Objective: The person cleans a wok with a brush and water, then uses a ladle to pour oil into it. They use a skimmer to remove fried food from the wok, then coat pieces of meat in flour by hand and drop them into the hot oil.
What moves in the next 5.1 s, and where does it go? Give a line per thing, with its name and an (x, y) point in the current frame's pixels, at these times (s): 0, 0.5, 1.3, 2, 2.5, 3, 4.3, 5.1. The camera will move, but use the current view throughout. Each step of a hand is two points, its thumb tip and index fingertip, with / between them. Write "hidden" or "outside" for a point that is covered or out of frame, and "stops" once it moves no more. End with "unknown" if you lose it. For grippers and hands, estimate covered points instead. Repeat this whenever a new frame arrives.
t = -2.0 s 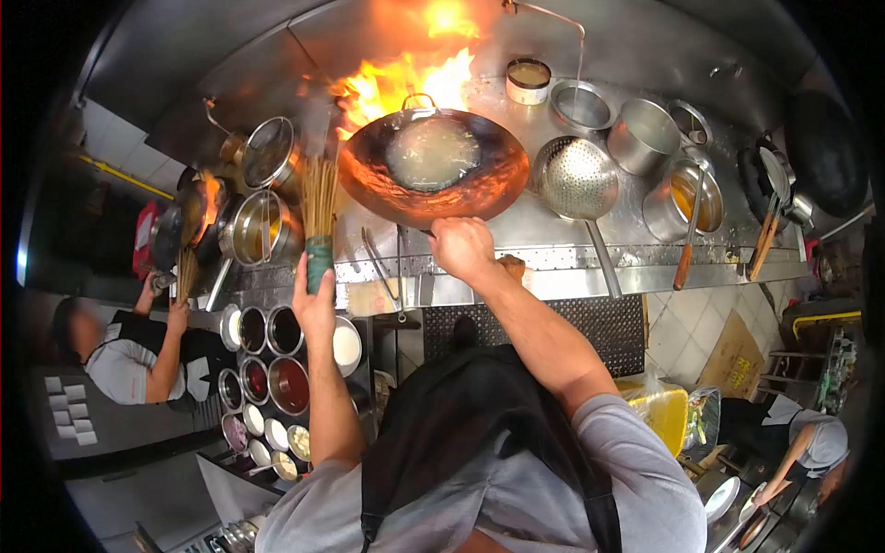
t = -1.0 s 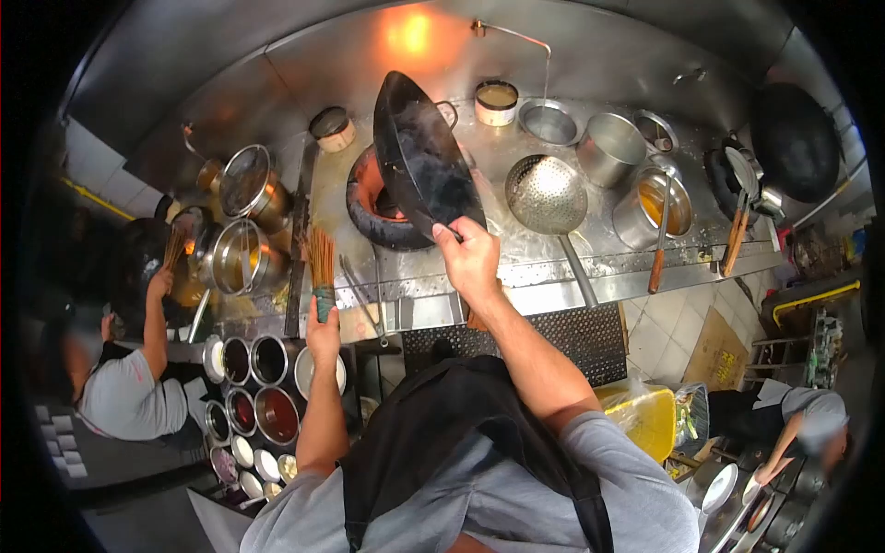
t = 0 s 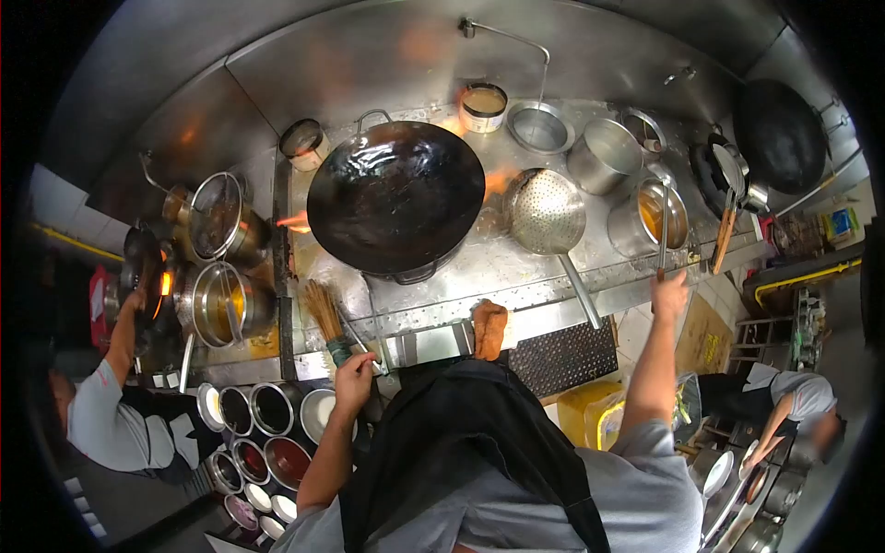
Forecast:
bamboo wok brush with green handle: (329, 322) (329, 322) (329, 322) (329, 322) (329, 322) (329, 322) (325, 323) (408, 196)
steel ladle with wooden handle: (664, 235) (596, 169) (589, 156) (538, 206) (575, 161) (589, 149) (673, 236) (655, 240)
left hand: (369, 360)/(372, 354) (397, 395)/(398, 391) (436, 343)/(432, 332) (422, 330)/(420, 316) (424, 475)/(425, 477) (424, 421)/(423, 418) (353, 355)/(323, 339) (398, 218)/(397, 199)
right hand: (661, 274)/(675, 270) (610, 224)/(612, 211) (637, 177)/(614, 176) (591, 268)/(578, 245) (591, 181)/(590, 176) (619, 157)/(612, 158) (651, 277)/(657, 268) (395, 289)/(391, 277)

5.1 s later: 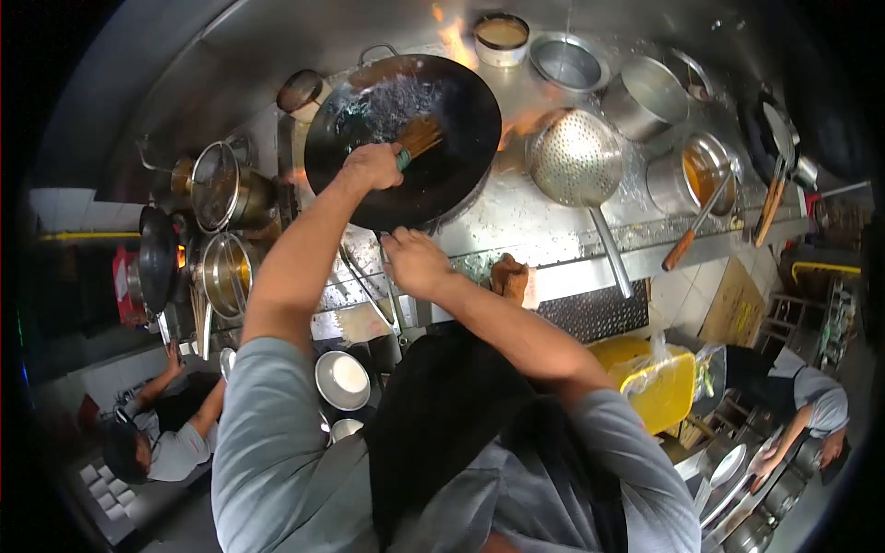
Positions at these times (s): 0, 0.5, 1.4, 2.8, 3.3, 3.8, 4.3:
black wok: (402, 142) (407, 145) (407, 143) (408, 143) (415, 143) (417, 181) (424, 154)
bamboo wok brush with green handle: (409, 147) (395, 206) (372, 196) (340, 186) (310, 121) (289, 317) (309, 387)
left hand: (396, 173)/(396, 151) (361, 216)/(370, 204) (355, 209)/(353, 198) (311, 209)/(323, 193) (319, 147)/(293, 130) (321, 357)/(287, 343) (350, 422)/(314, 408)
right hand: (395, 256)/(391, 241) (416, 245)/(416, 239) (415, 243)/(419, 241) (418, 243)/(431, 242) (419, 244)/(429, 238) (438, 311)/(453, 306) (471, 300)/(483, 294)

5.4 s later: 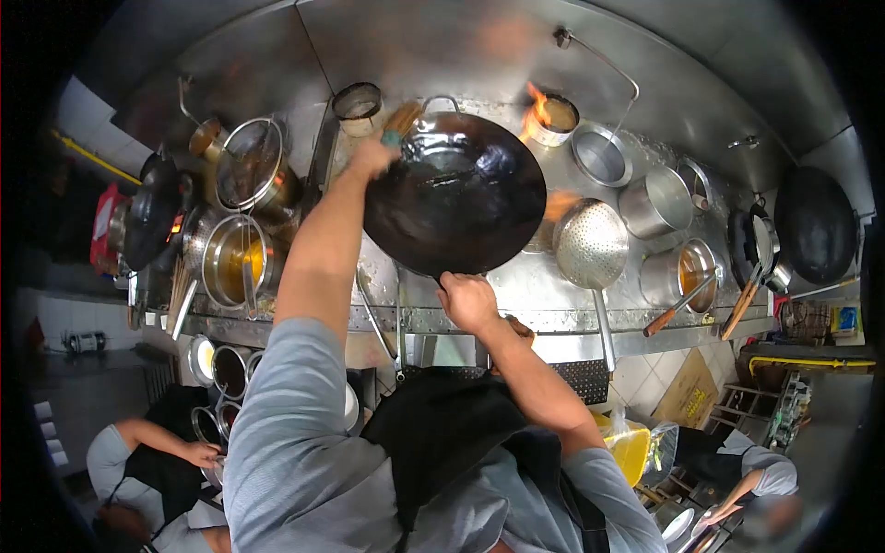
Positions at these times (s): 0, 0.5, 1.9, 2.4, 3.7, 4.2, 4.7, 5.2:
bamboo wok brush with green handle: (396, 130) (436, 222) (399, 96) (388, 110) (388, 115) (360, 109) (375, 149) (465, 233)
left hand: (405, 147)/(385, 122) (409, 242)/(425, 212) (408, 136)/(384, 107) (398, 158)/(382, 123) (392, 155)/(375, 124) (369, 144)/(359, 117) (367, 184)/(364, 169) (436, 257)/(452, 223)

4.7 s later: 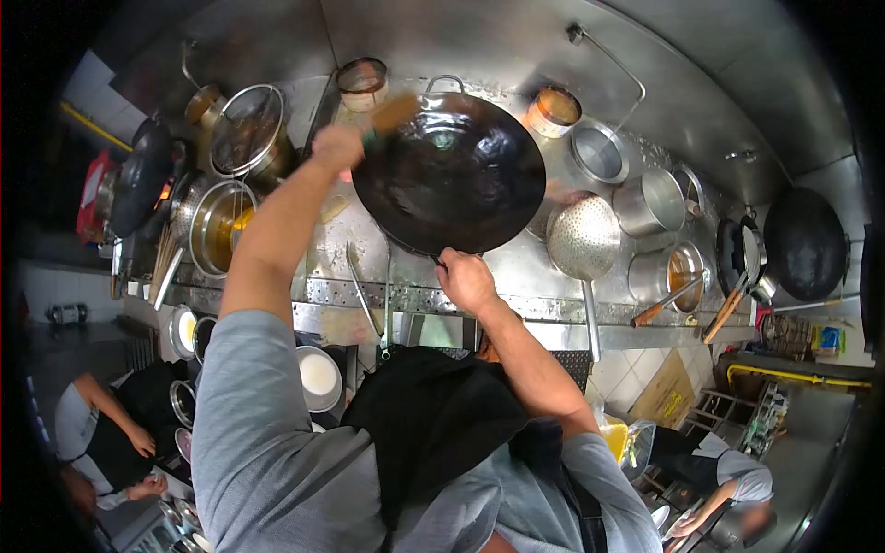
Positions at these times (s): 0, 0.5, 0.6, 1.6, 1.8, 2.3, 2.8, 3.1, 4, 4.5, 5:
bamboo wok brush with green handle: (380, 122) (464, 212) (388, 132) (331, 277) stops
steel ladle with wooden handle: (672, 297) (672, 297) (672, 297) (672, 297) (684, 296) (675, 293) (687, 299) (666, 299) (358, 217) (239, 187) (206, 213)
wire mesh skimmer: (246, 145) (246, 145) (246, 145) (246, 145) (246, 145) (246, 145) (246, 145) (246, 145) (246, 145) (323, 109) (377, 48)
left hand: (369, 155)/(366, 140) (433, 234)/(451, 201) (371, 164)/(376, 134) (622, 333)/(628, 307) (662, 322)/(670, 299) (663, 316)/(663, 299) (677, 327)/(680, 313) (639, 330)/(657, 309) (335, 311)/(331, 251) (218, 273)/(230, 224) (210, 273)/(208, 237)
right hand: (441, 265)/(447, 263) (440, 267)/(447, 262) (439, 268)/(445, 263) (553, 422)/(552, 424) (567, 419)/(563, 419) (563, 440)/(560, 442) (563, 415)/(561, 416) (587, 409)/(585, 412) (243, 264)/(247, 259) (341, 214)/(335, 195) (418, 132)/(417, 115)

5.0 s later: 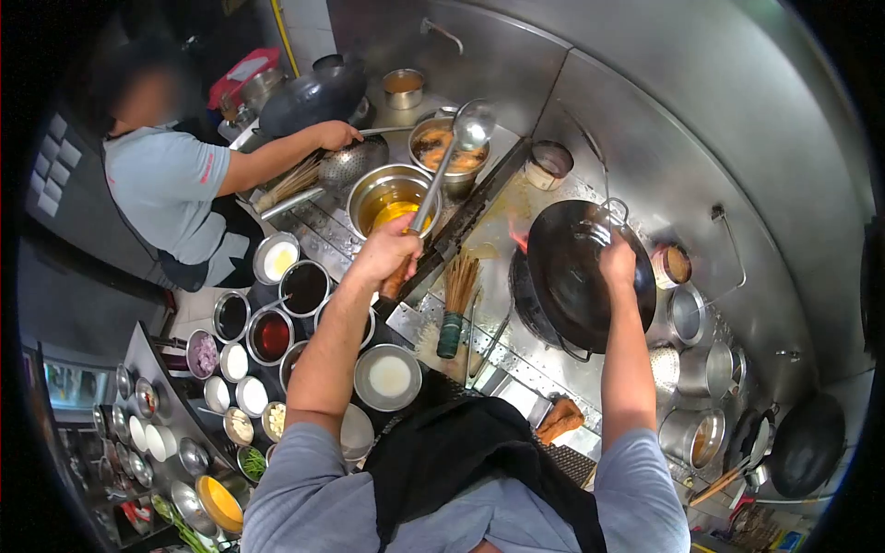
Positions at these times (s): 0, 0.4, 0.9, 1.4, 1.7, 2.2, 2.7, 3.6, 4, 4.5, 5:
steel ladle with wooden handle: (433, 191) (420, 179) (428, 183) (447, 189) (452, 194) (455, 191) (466, 190) (597, 355) (562, 311) (428, 175) (431, 177)
wire mesh skimmer: (592, 152) (619, 252) (614, 302) (615, 310) (613, 309) (609, 306) (597, 299) (594, 306) (589, 302) (593, 305) (598, 310)
larger bunch of fried meat pieces: (459, 156) (459, 156) (459, 156) (472, 149) (472, 147) (465, 149) (469, 144) (600, 291) (589, 286) (595, 288) (601, 293)
left hand: (418, 243)/(425, 211) (402, 219)/(401, 188) (412, 207)/(411, 190) (426, 183)/(426, 188) (425, 192)/(430, 197) (425, 189)/(431, 195) (430, 186)/(439, 192) (563, 368)/(565, 348) (513, 342)/(515, 297) (407, 200)/(406, 191) (413, 167)/(410, 174)
right hand: (610, 246)/(612, 231) (606, 370)/(603, 361) (598, 410)/(598, 395) (600, 412)/(599, 398) (599, 411)/(600, 399) (600, 409)/(597, 394) (595, 405)/(591, 388) (611, 404)/(604, 390) (603, 400)/(597, 383) stops

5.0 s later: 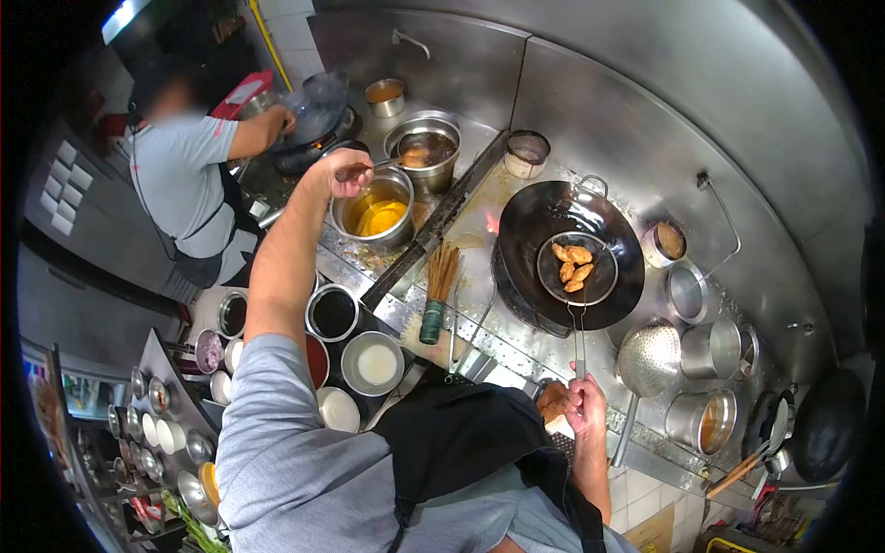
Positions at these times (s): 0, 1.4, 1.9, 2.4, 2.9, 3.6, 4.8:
steel ladle with wooden handle: (380, 165) (473, 236) (541, 295) (469, 234) (384, 191) (416, 169) (538, 282)
wire mesh skimmer: (577, 286) (576, 287) (590, 296) (597, 285) (611, 280) (629, 280) (632, 279)
larger bunch of fried meat pieces: (573, 265) (556, 255) (576, 273) (587, 268) (569, 264) stops
smaller bunch of fried meat pieces: (415, 156) (520, 189) (576, 254) (582, 257) hidden hidden hidden
left hand: (371, 161)/(369, 166) (443, 237)/(460, 243) (528, 325)/(524, 301) (455, 286)/(450, 247) (387, 208)/(391, 197) (400, 162)/(399, 166) (522, 299)/(523, 297)
right hand: (578, 380)/(575, 363) (584, 370)/(578, 357) (594, 375)/(589, 361) (598, 376)/(594, 361) (604, 375)/(600, 370) (603, 392)/(604, 375) (613, 386)/(609, 374)

